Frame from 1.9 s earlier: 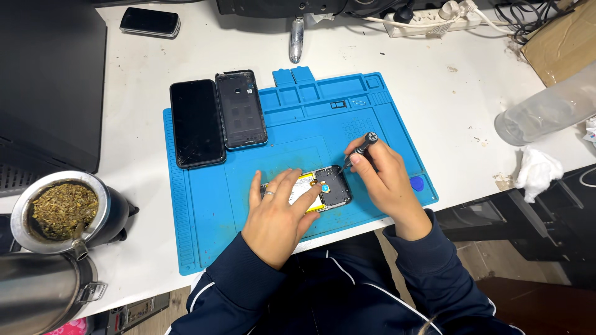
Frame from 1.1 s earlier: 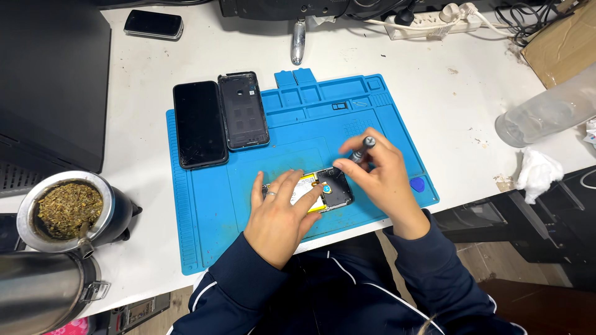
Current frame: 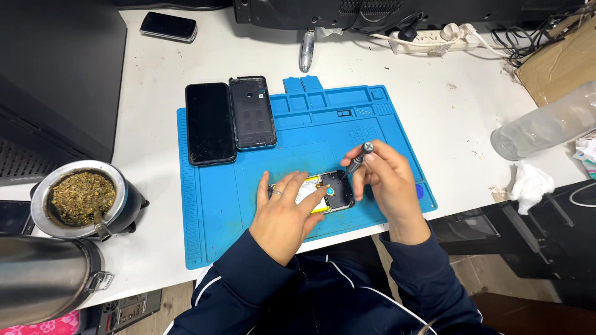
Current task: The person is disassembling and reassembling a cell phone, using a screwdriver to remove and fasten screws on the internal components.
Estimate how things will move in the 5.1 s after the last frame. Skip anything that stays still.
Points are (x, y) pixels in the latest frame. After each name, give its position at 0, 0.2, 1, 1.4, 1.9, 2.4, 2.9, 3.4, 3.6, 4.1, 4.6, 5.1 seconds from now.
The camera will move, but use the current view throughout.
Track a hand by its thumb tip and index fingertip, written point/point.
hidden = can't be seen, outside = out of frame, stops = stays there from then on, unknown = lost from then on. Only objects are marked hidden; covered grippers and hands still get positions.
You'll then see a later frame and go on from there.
precision screwdriver: (357, 161) (334, 157) (292, 145) (347, 139) (369, 158) (368, 158) (365, 162) (369, 160) (369, 160) (364, 157) (356, 162) (370, 157)
right hand: (366, 153)/(351, 157) (346, 167)/(353, 166) (304, 145)/(297, 137) (342, 150)/(336, 140) (368, 162)/(364, 154) (367, 161)/(361, 154) (366, 164)/(358, 159) (356, 163)/(361, 159) (349, 163)/(350, 160) (345, 159)/(352, 156) (359, 160)/(345, 158) (350, 157)/(359, 150)

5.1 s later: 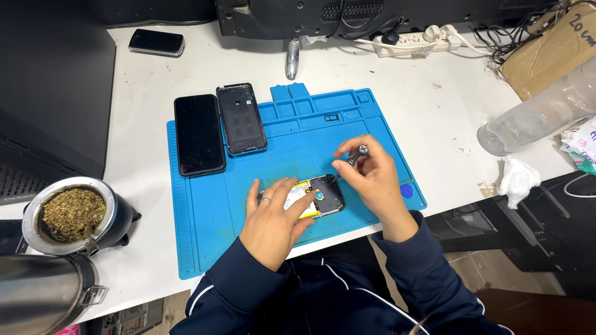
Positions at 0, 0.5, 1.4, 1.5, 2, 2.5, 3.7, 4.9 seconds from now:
precision screwdriver: (353, 160) (344, 166) (343, 164) (342, 166) (347, 163) (350, 164) (341, 165) (341, 168)
right hand: (334, 161)/(343, 153) (347, 164)/(333, 166) (347, 163)/(333, 162) (344, 164)/(332, 163) (333, 163)/(347, 166) (335, 170)/(335, 164) (342, 168)/(336, 163) (344, 166)/(334, 166)

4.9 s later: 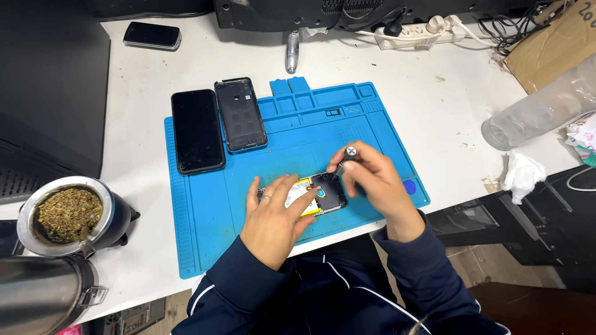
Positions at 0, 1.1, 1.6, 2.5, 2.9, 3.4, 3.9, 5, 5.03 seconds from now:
precision screwdriver: (343, 165) (357, 164) (352, 160) (388, 164) (386, 166) (362, 170) (359, 172) stops
left hand: (311, 219)/(314, 193) (311, 219)/(316, 191) (313, 215)/(315, 189) (314, 221)/(313, 185) (308, 224)/(309, 177) stops
right hand: (346, 163)/(335, 163) (338, 166)/(344, 171) (347, 160)/(341, 163) (390, 157)/(380, 166) (386, 160)/(371, 167) (360, 169)/(348, 174) (357, 170)/(347, 175) (358, 177)/(358, 174) (355, 179)/(358, 175)

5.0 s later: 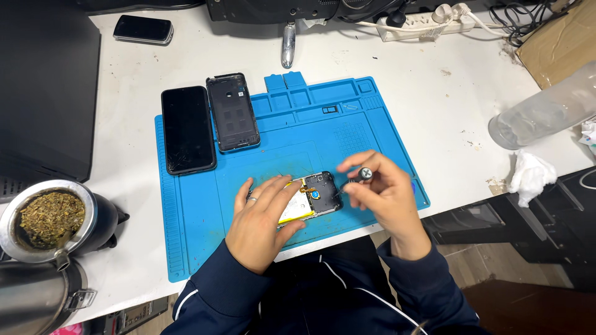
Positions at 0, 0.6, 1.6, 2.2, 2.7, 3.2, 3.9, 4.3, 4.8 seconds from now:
right hand: (348, 183)/(351, 179) (342, 186)/(348, 181) (349, 180)/(345, 178) (352, 184)/(338, 181) (347, 183)/(343, 166) (341, 182)/(344, 174) (334, 187)/(349, 187) (344, 182)/(341, 182) (337, 176)/(343, 178)

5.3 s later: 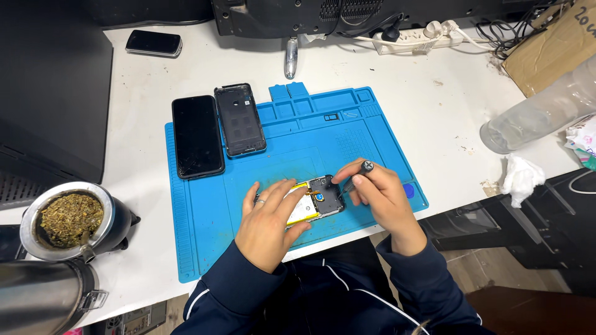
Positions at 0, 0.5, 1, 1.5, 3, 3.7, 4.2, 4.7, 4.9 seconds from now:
precision screwdriver: (356, 178) (356, 184) (361, 183) (361, 176) (357, 182) (358, 173) (362, 184) (386, 179) (402, 176)
right hand: (357, 176)/(338, 179) (338, 176)/(355, 191) (364, 175)/(341, 184) (344, 167)/(355, 185) (361, 180)/(342, 182) (338, 176)/(338, 170) (349, 181)/(345, 187) (382, 165)/(376, 189) (413, 157)/(393, 177)

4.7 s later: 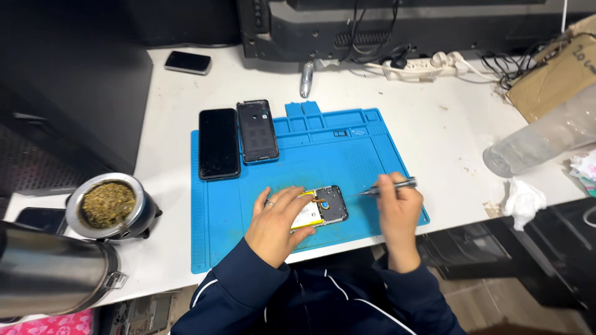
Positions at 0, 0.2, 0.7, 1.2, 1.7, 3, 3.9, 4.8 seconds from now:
precision screwdriver: (386, 187) (401, 185) (399, 188) (401, 187) (405, 180) (397, 182) (398, 182) (387, 183)
left hand: (312, 233)/(311, 197) (308, 222)/(310, 188) (306, 114)/(306, 113) (313, 113)/(315, 117) (321, 154)/(320, 158) (320, 215)/(325, 214) (319, 217)/(324, 210) (311, 225)/(317, 202)
right hand: (383, 174)/(377, 196) (411, 168)/(393, 186) (398, 172)/(387, 191) (400, 170)/(389, 191) (407, 168)/(395, 179) (400, 170)/(388, 181) (400, 170)/(387, 183) (381, 182)/(378, 177)

